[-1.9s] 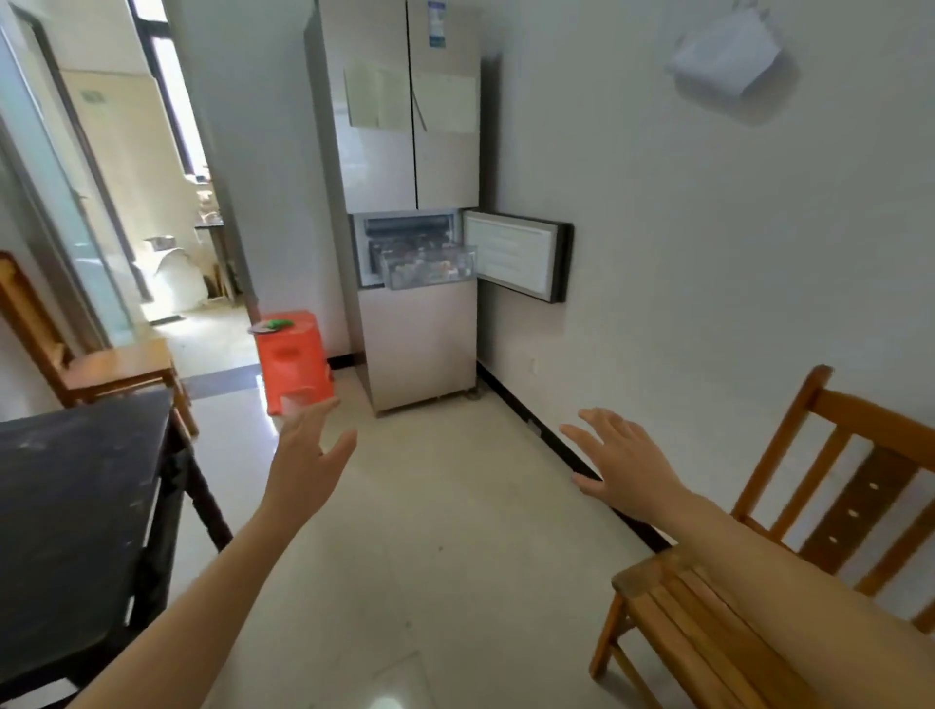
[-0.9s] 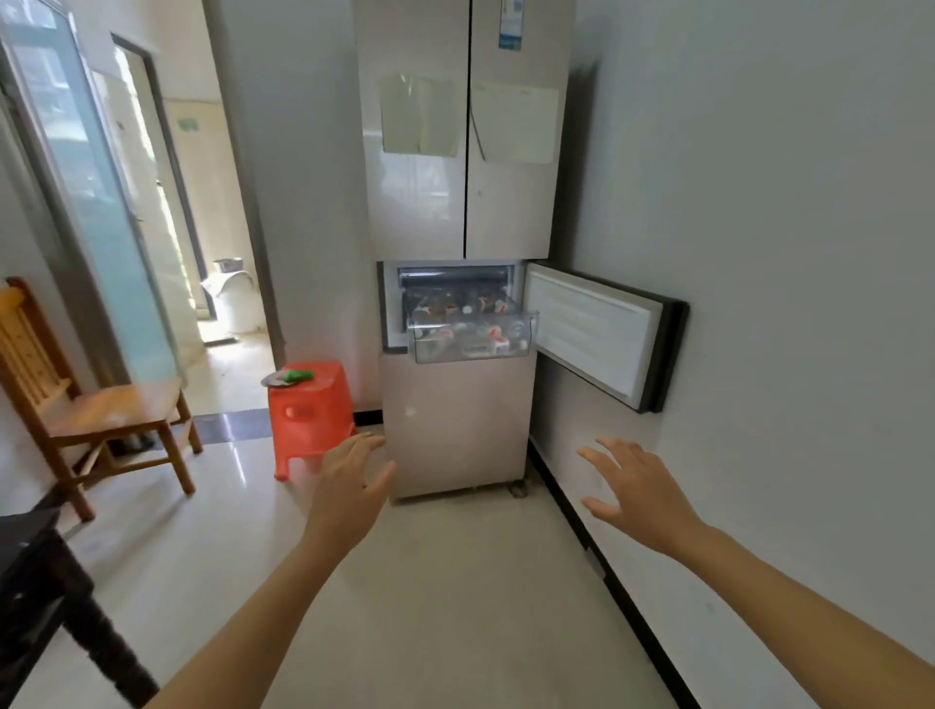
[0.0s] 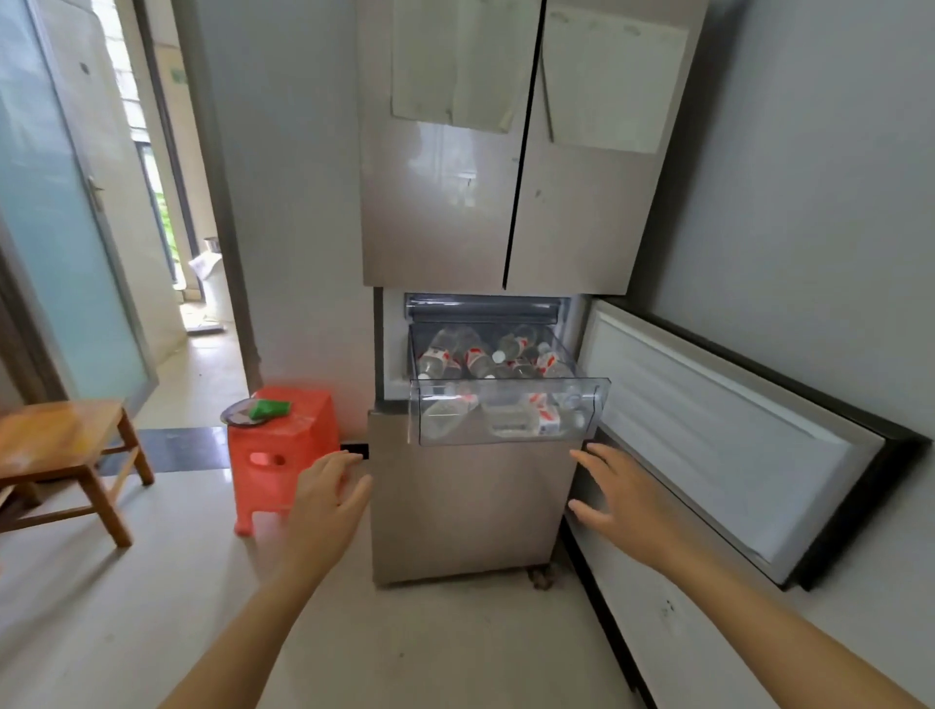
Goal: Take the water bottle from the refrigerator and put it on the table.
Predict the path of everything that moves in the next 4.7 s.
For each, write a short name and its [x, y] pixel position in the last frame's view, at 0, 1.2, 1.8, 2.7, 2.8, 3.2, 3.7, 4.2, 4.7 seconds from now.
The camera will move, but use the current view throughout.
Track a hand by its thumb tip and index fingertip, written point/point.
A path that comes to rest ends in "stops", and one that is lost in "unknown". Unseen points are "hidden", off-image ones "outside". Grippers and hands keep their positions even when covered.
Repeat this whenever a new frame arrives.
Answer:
clear water bottle with red and white label: [513, 348] [513, 348] [513, 348] [513, 346] [511, 347] [502, 334] [492, 338] [491, 344] [490, 346]
clear water bottle with red and white label: [552, 367] [552, 367] [552, 367] [556, 370] [554, 371] [554, 372] [550, 372] [534, 378] [532, 370]
left hand: [360, 479]/[360, 459] [478, 337]/[476, 331] [514, 347]/[505, 342] [495, 348]/[495, 332] [496, 345]/[491, 333] [497, 318]/[491, 308] [490, 324]/[476, 300] [502, 352]/[482, 321] [503, 347]/[479, 330]
right hand: [568, 495]/[569, 441] [564, 360]/[565, 341] [547, 371]/[550, 361] [545, 375]/[548, 359] [545, 374]/[548, 360] [540, 369]/[552, 353] [533, 368]/[548, 348] [525, 383]/[530, 362] [526, 378]/[530, 357]

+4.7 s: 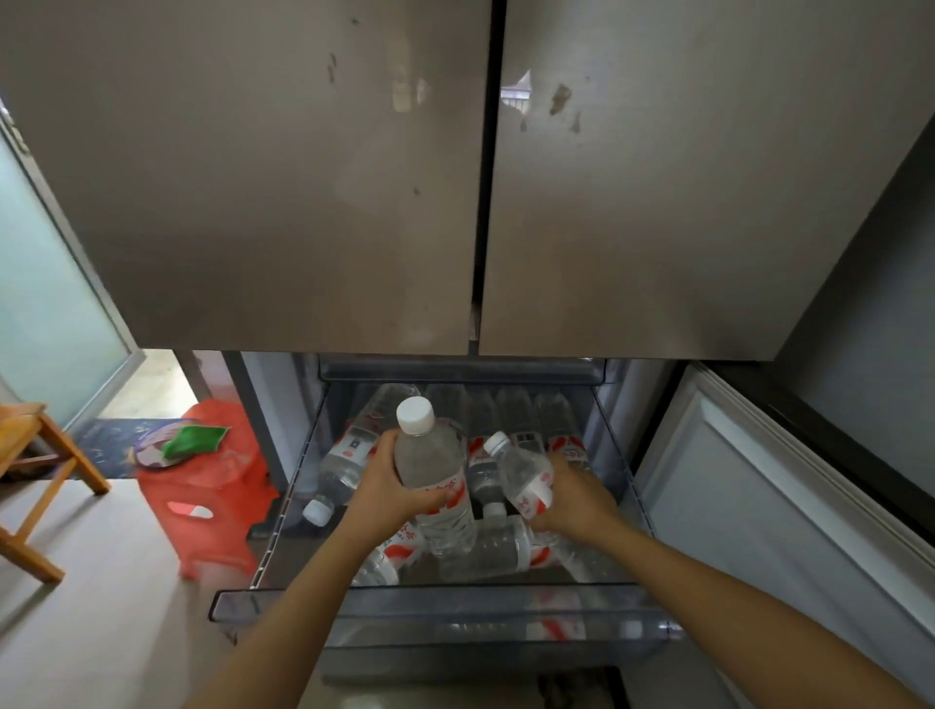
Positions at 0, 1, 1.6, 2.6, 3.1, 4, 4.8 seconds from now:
clear water bottle with red and white label: [435, 479] [564, 414] [742, 553] hidden hidden hidden hidden
clear water bottle with red and white label: [541, 497] [834, 472] outside hidden hidden hidden hidden
left hand: [462, 492]/[422, 430] [601, 420]/[559, 347] [797, 580]/[756, 468] unknown
right hand: [524, 520]/[541, 461] [775, 477]/[902, 411] outside unknown

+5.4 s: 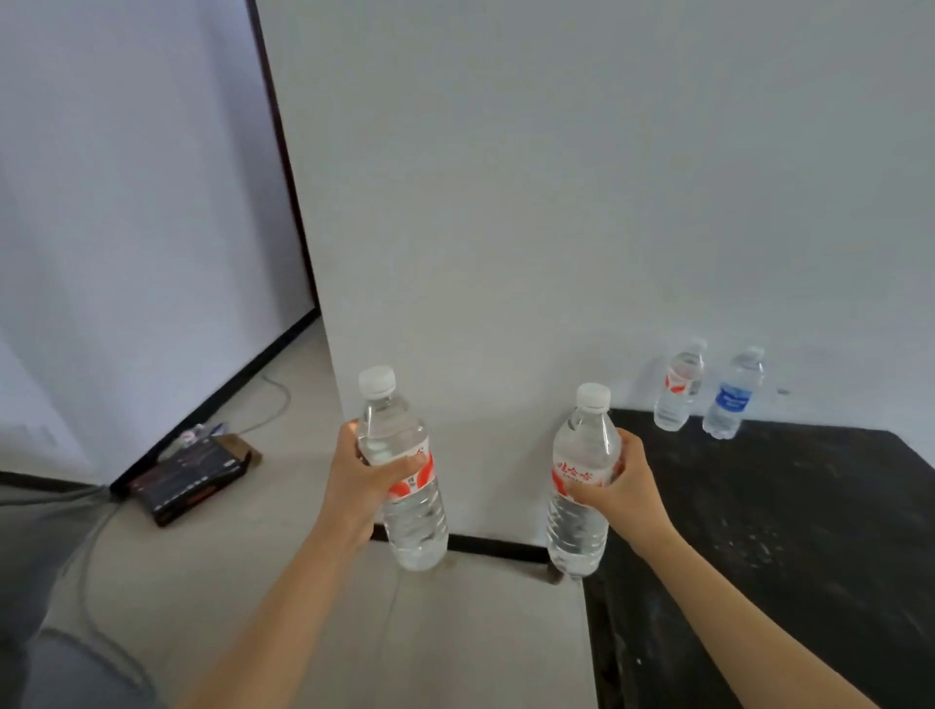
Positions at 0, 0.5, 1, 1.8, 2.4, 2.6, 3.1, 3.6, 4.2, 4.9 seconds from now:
clear water bottle with red and white label: [403, 472] [509, 359] [657, 368] [831, 357] [795, 390] [795, 385] [793, 385] [793, 370] [777, 375] [777, 375]
clear water bottle with red and white label: [583, 481] [665, 401] [774, 434] [860, 444] [849, 394] [846, 384] [839, 383] stops
left hand: [428, 466]/[392, 427] [524, 353]/[512, 340] [681, 374]/[676, 352] [841, 364]/[864, 347] [800, 395]/[816, 382] [805, 389]/[808, 381] [803, 394]/[797, 377] [809, 380]/[792, 362] [826, 335]/[825, 325] [781, 337]/[796, 325]
right hand: [557, 483]/[598, 429] [647, 403]/[695, 378] [758, 435]/[828, 431] [834, 449]/[915, 459] [830, 396]/[887, 403] [829, 384]/[881, 391] [813, 386]/[868, 394] [864, 407]/outside [904, 381]/outside [851, 413]/outside

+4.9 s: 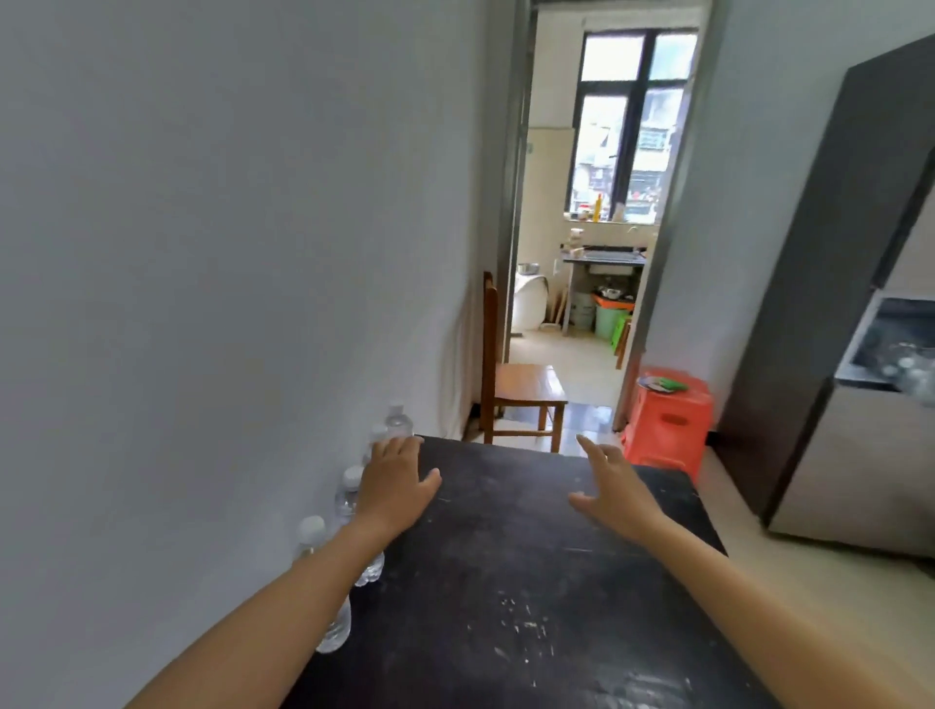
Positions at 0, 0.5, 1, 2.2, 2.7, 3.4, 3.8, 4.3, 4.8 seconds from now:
left hand: [433, 462]/[419, 436] [572, 621]/[564, 571] outside unknown
right hand: [559, 490]/[575, 429] outside unknown

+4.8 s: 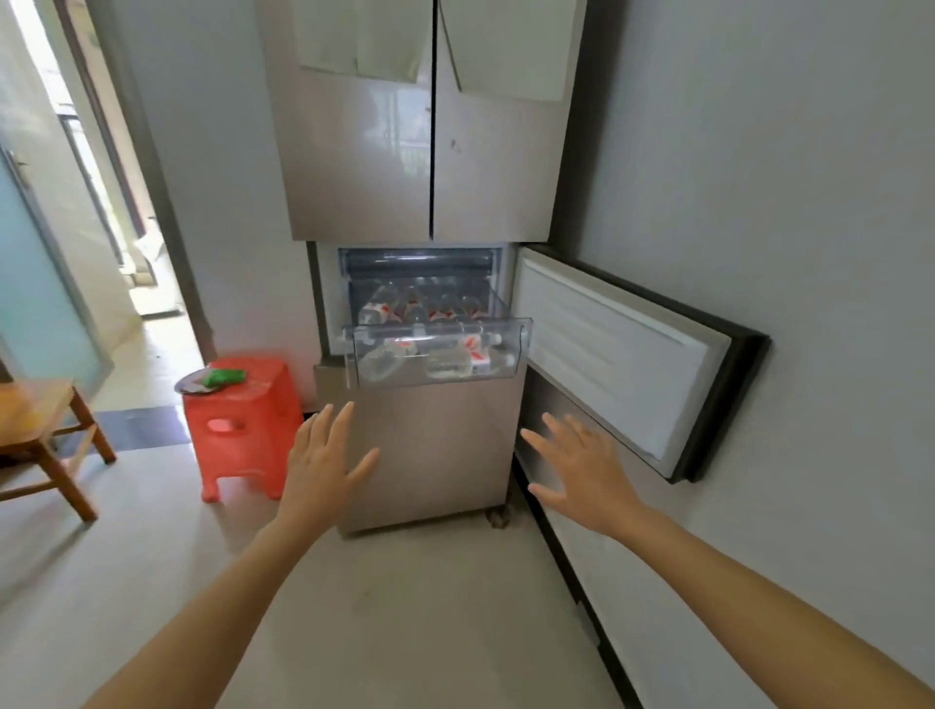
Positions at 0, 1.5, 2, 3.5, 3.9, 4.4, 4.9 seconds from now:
clear water bottle with red and white label: hidden [416, 306] [416, 306] [435, 286] [473, 287] stops
clear water bottle with red and white barcode label: hidden [379, 307] [379, 307] [379, 307] [382, 302] [383, 302] [411, 295]
left hand: [376, 447]/[347, 407] [425, 313]/[404, 319] [388, 300]/[378, 312] [384, 300]/[378, 309] [385, 321]/[369, 304] [382, 325]/[373, 295] [401, 287]/[402, 281]
right hand: [523, 477]/[522, 424] [480, 315]/[478, 296] [451, 313]/[450, 296] [434, 289]/[432, 274] [469, 283]/[473, 271] [478, 291]/[482, 282] [470, 289]/[479, 273]

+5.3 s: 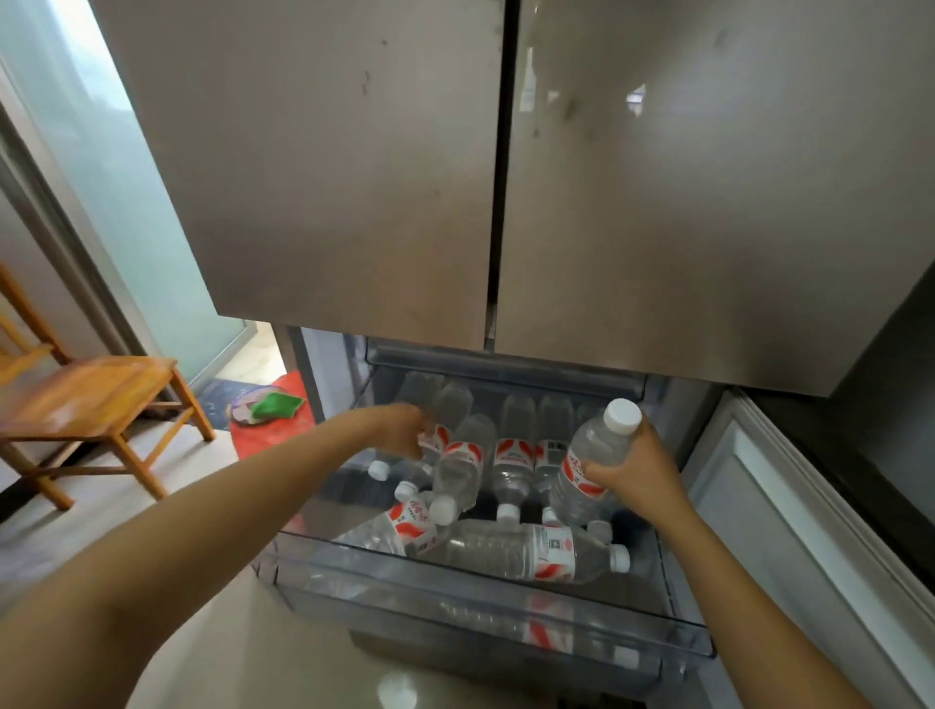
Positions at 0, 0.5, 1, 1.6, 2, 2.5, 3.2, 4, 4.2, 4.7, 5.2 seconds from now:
clear water bottle with red and white label: [593, 465] [590, 466] [593, 468] [590, 473] [608, 445] [679, 495] [553, 658] hidden hidden hidden hidden
clear water bottle with red and white barcode label: [462, 465] [465, 464] [468, 455] [427, 432] [410, 415] [450, 436] outside hidden hidden hidden hidden
left hand: [417, 455]/[432, 431] [432, 471]/[491, 457] [472, 479]/[478, 433] [446, 416]/[426, 380] [439, 403]/[412, 360] [489, 418]/[457, 372] outside unknown
right hand: [573, 468]/[604, 424] [567, 466]/[596, 428] [570, 472]/[605, 422] [564, 479]/[598, 441] [589, 432]/[637, 377] [660, 461]/[761, 392] [509, 634]/[589, 502] unknown

